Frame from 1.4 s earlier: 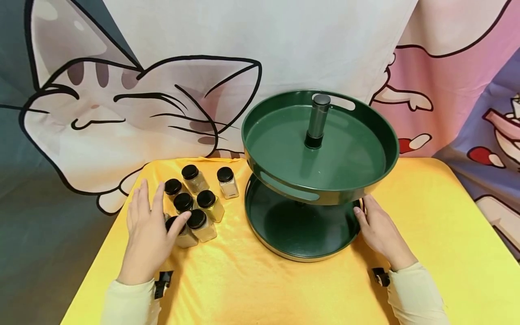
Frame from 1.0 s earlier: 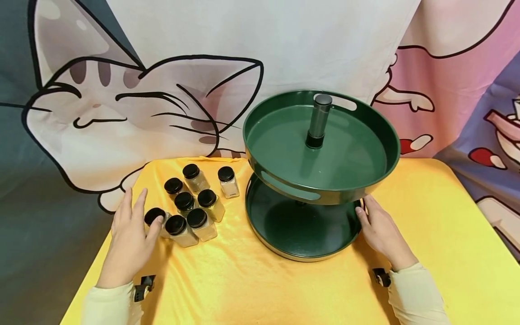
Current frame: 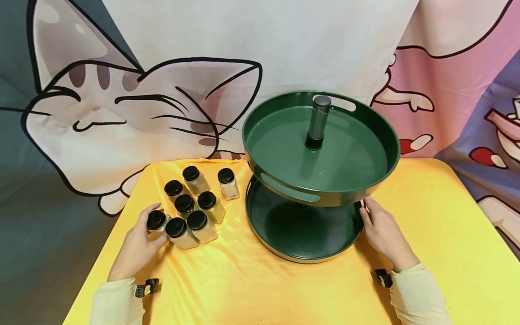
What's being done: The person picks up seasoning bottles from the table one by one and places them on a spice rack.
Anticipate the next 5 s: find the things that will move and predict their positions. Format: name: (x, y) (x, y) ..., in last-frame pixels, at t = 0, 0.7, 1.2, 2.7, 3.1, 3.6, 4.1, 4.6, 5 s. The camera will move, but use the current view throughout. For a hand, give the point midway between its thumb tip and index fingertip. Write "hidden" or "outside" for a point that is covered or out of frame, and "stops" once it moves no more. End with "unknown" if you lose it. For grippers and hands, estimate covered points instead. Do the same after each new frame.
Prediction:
black-lidded glass spice jar: (159, 223) (158, 223) (151, 220) (156, 198) (178, 191) (203, 187) (227, 183) (246, 182) (253, 185)
left hand: (160, 219) (157, 224) (149, 217) (151, 192) (174, 186) (199, 183) (227, 178) (247, 176) (255, 181)

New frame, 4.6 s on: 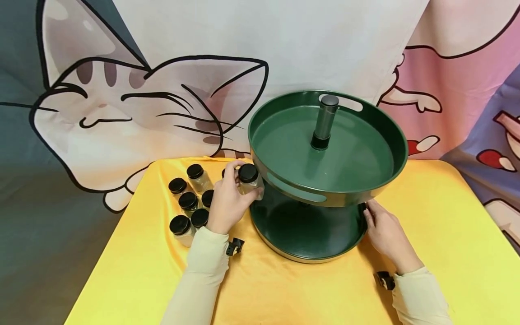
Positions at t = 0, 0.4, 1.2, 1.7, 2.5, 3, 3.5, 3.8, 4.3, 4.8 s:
black-lidded glass spice jar: (251, 181) (257, 184) (261, 187) stops
left hand: (251, 175) (260, 181) (264, 183) (264, 183) (253, 184) (229, 195) (198, 205) (186, 212) (180, 225) (183, 228)

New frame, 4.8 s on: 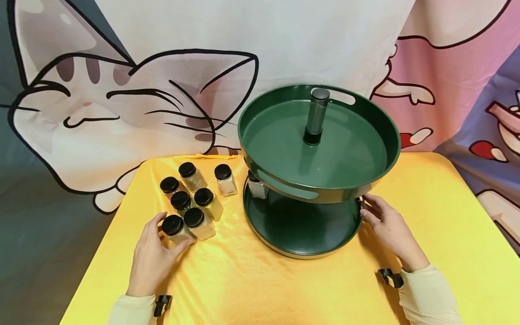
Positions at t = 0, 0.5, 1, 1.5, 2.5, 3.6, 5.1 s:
black-lidded glass spice jar: (178, 230) (177, 230) (177, 229) (172, 229) (160, 217) (203, 205) (254, 199)
left hand: (175, 228) (177, 231) (178, 230) (172, 230) (157, 218) (204, 205) (256, 198)

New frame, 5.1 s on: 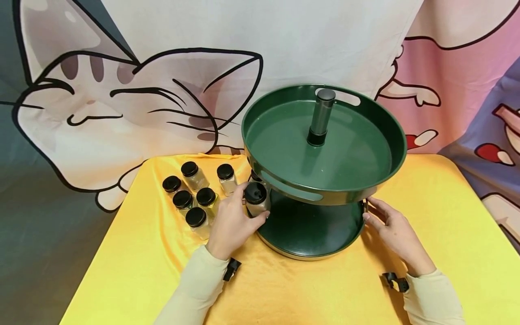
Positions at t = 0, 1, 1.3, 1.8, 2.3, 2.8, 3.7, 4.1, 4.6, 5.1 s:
left hand: (259, 198) (260, 201) (260, 201) (261, 202) (259, 201) (243, 205) (199, 213) (196, 218) stops

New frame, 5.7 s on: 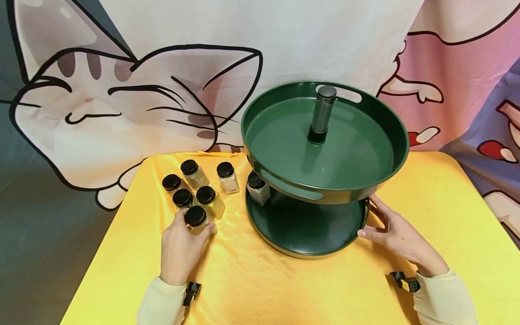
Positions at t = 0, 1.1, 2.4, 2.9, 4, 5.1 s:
black-lidded glass spice jar: (199, 221) (205, 223) (235, 207) (249, 204) (265, 210) (265, 212)
left hand: (199, 219) (203, 221) (236, 208) (251, 203) (268, 211) (268, 212)

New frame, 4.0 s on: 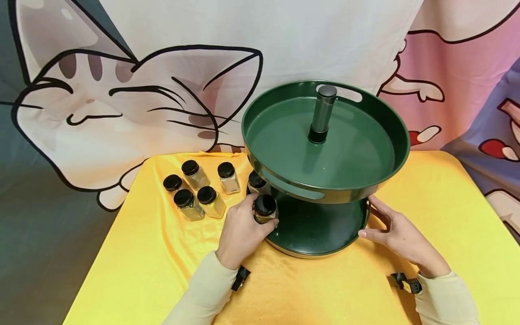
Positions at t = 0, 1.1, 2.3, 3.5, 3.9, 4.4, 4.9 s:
left hand: (269, 210) (269, 211) (226, 199) (182, 197) (186, 199) stops

